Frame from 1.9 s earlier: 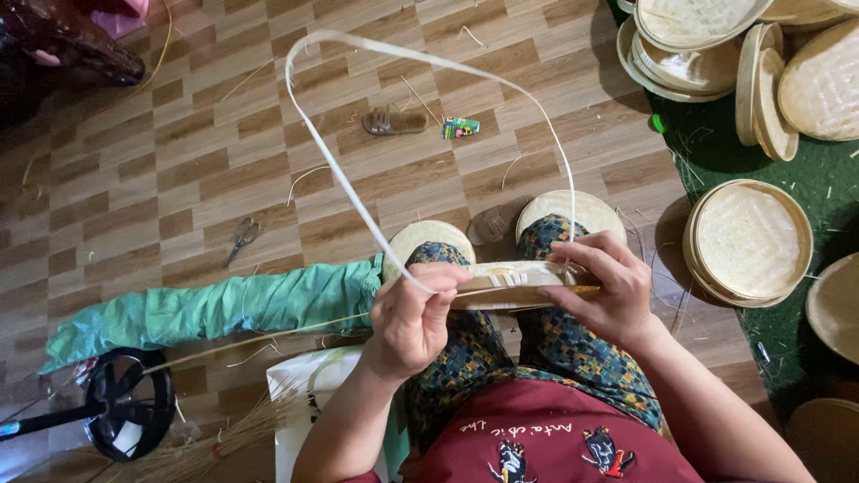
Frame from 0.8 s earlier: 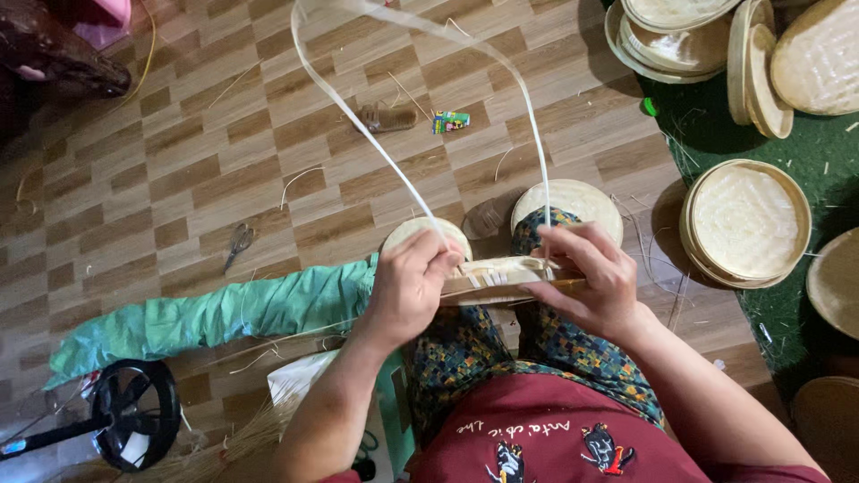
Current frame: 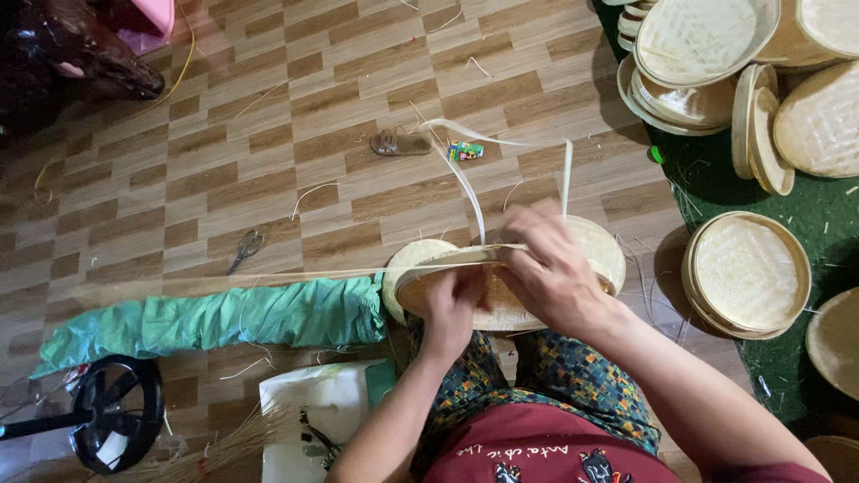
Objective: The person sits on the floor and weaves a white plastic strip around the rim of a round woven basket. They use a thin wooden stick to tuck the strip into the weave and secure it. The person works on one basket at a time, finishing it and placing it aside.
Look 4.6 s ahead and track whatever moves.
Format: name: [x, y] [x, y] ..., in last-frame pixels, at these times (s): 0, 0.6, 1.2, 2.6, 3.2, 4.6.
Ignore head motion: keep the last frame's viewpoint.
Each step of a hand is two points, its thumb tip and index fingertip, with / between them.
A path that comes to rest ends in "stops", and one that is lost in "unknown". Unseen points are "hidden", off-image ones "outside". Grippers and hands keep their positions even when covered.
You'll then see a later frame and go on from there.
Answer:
round woven bamboo basket: [499, 288] [499, 329] [497, 276] [479, 204] [467, 181] [451, 134]
white plastic strip: [463, 141] [478, 438] [467, 316] [472, 308] [429, 290] [419, 149]
thin wooden stick: [282, 279] [299, 302] [316, 264] [317, 187] [299, 165] [282, 84]
left hand: [482, 282]/[491, 283] [444, 380]/[444, 368] [484, 263]/[489, 264] [467, 217]/[476, 222] [387, 256]/[391, 219] [389, 193]/[391, 196]
right hand: [499, 274]/[502, 255] [495, 291]/[487, 276] [491, 253]/[487, 238] [479, 185]/[467, 171] [459, 161]/[461, 147] [434, 98]/[436, 89]

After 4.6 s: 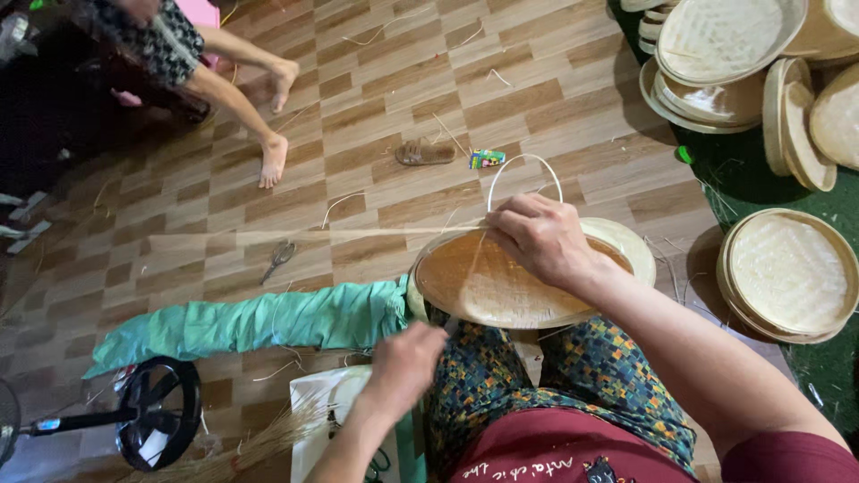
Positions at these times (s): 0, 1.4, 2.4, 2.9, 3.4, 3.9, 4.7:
round woven bamboo basket: [513, 278] [515, 289] [531, 282] [529, 258] [520, 246] [509, 244] [501, 234]
white plastic strip: [470, 275] [517, 381] [510, 367] [446, 181] [518, 358] [608, 150] [498, 191]
thin wooden stick: [315, 235] [314, 339] [380, 309] [388, 234] [326, 197] [307, 239] [439, 224]
left hand: [437, 332]/[439, 332] [322, 368]/[321, 367] [503, 329]/[499, 312] [492, 290]/[497, 288] [440, 361]/[446, 360] [586, 134]/[588, 135] [479, 190]/[480, 182]
right hand: [490, 235]/[493, 225] [512, 305]/[521, 289] [520, 301]/[531, 287] [518, 236]/[520, 202] [506, 212]/[504, 192] [510, 233]/[501, 208] [513, 223]/[525, 171]

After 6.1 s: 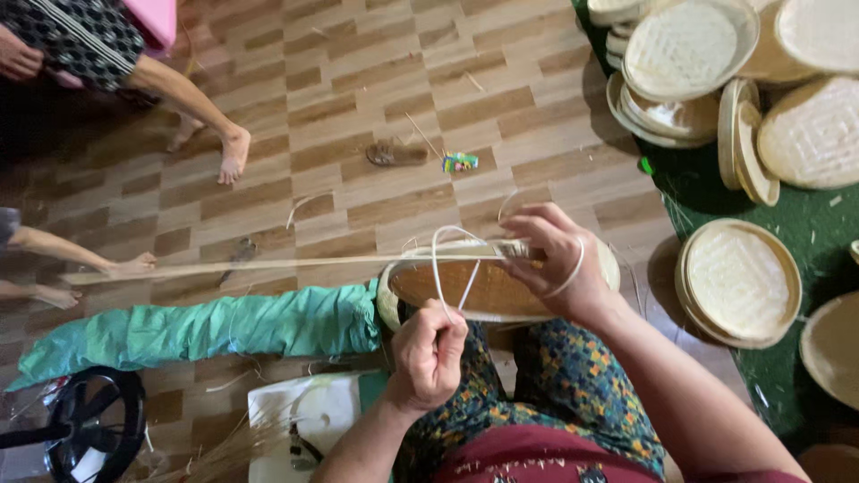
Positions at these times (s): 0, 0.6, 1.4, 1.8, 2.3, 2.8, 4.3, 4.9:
round woven bamboo basket: [494, 284] [505, 296] [502, 307] [498, 318] [487, 328] [487, 342] [477, 373] [503, 393]
white plastic strip: [440, 268] [451, 277] [430, 309] [434, 317] [434, 198] [440, 232] [527, 459] outside
thin wooden stick: [282, 263] [288, 234] [310, 334] [302, 339] [284, 353] [289, 356] [273, 394] [268, 443]
left hand: [463, 327]/[457, 333] [433, 269]/[439, 261] [458, 274]/[451, 260] [467, 313]/[471, 300] [484, 246]/[485, 254] [493, 320]/[501, 323] [517, 413]/[520, 422] [498, 425]/[503, 440]
right hand: [503, 263]/[507, 227] [504, 251]/[504, 237] [498, 273]/[494, 253] [499, 279]/[498, 264] [496, 291]/[496, 274] [509, 333]/[484, 300] [512, 354]/[490, 327] [511, 389]/[490, 365]

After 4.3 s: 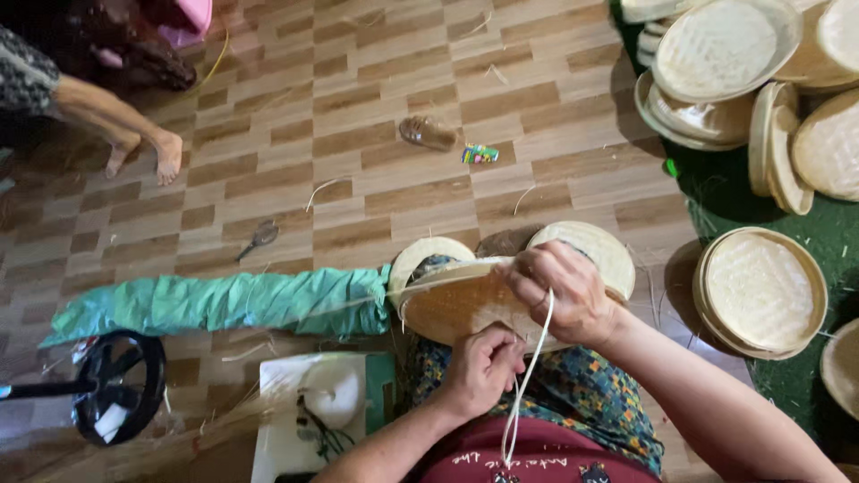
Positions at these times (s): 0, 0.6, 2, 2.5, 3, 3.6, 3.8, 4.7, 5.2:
round woven bamboo basket: [490, 303] [509, 317] [489, 314] [503, 308] [530, 311] [500, 324] [491, 323] [512, 273] [522, 231]
white plastic strip: [526, 376] [490, 413] [452, 279] [412, 277] [530, 298] [401, 316] [398, 312] [259, 280] [302, 315]
thin wooden stick: [336, 307] [332, 340] [382, 328] [386, 324] [378, 336] [367, 352] [378, 343] [345, 202] [350, 102]
left hand: [521, 348]/[523, 356] [503, 327]/[506, 340] [367, 280]/[387, 278] [321, 251]/[320, 225] [526, 275]/[514, 278] [347, 310]/[342, 324] [342, 314]/[331, 324] [105, 365]/[68, 329] unknown
right hand: [518, 292]/[502, 267] [516, 316]/[500, 294] [513, 304]/[520, 242] [529, 301]/[551, 251] [530, 316]/[539, 278] [522, 325]/[515, 314] [516, 318]/[519, 300] [564, 224]/[570, 200] [605, 182]/[616, 161]

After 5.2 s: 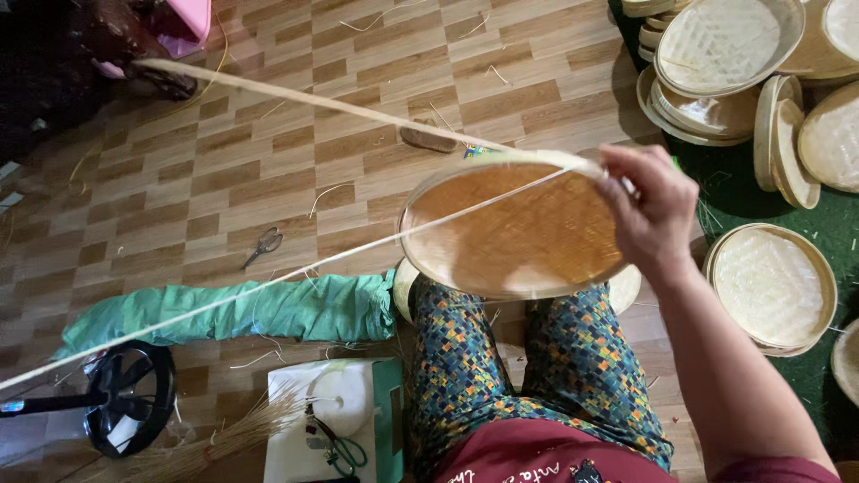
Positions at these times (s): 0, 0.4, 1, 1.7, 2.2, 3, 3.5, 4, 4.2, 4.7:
round woven bamboo basket: [517, 225] [511, 272] [512, 295] [518, 284] [530, 270] [519, 249] [524, 243] [529, 260] [520, 270] [538, 294]
white plastic strip: [310, 308] [342, 333] [403, 381] [432, 349] [302, 245] [484, 120] [488, 368] [451, 399] [464, 413] [433, 396]
thin wooden stick: [349, 109] [354, 263] [332, 332] [348, 302] [353, 298] [367, 192] [377, 152] [367, 192] [357, 228] [337, 323]
right hand: [594, 176]/[603, 155] [568, 275]/[562, 249] [552, 318]/[568, 280] [552, 299]/[566, 268] [552, 278]/[564, 249] [520, 219]/[520, 206] [524, 191]/[517, 174] [532, 222]/[518, 202] [530, 253]/[516, 227] [528, 322]/[530, 288]

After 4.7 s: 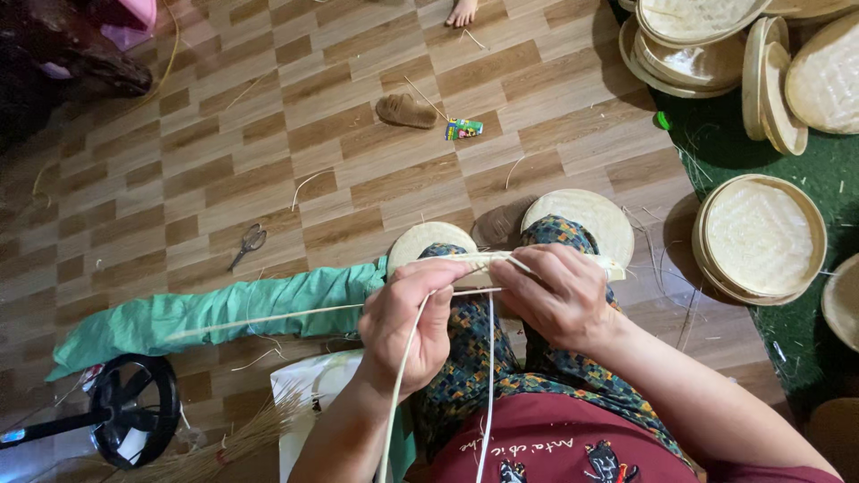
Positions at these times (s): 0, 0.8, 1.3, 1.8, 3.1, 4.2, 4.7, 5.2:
round woven bamboo basket: [499, 268] [502, 283] [501, 282] [490, 270] [503, 291] [453, 286] [462, 267] [466, 260]
white plastic strip: [400, 376] [464, 388] [493, 382] [381, 127] [645, 214] [467, 239] [473, 219] [474, 251]
thin wooden stick: [309, 313] [305, 325] [305, 343] [285, 252] [271, 269] [178, 306] [265, 254] [286, 254]
left hand: [451, 277]/[448, 270] [467, 295]/[476, 288] [482, 274]/[486, 264] [479, 259]/[484, 246] [570, 171]/[594, 163] [356, 225]/[367, 230] [479, 261]/[469, 253] [481, 281]/[483, 291]
right hand: [497, 294]/[494, 262] [496, 312]/[498, 282] [501, 309]/[499, 279] [477, 255]/[484, 233] [490, 266]/[486, 246] [486, 269]/[504, 233] [493, 241]/[507, 213] [502, 239]/[514, 210]

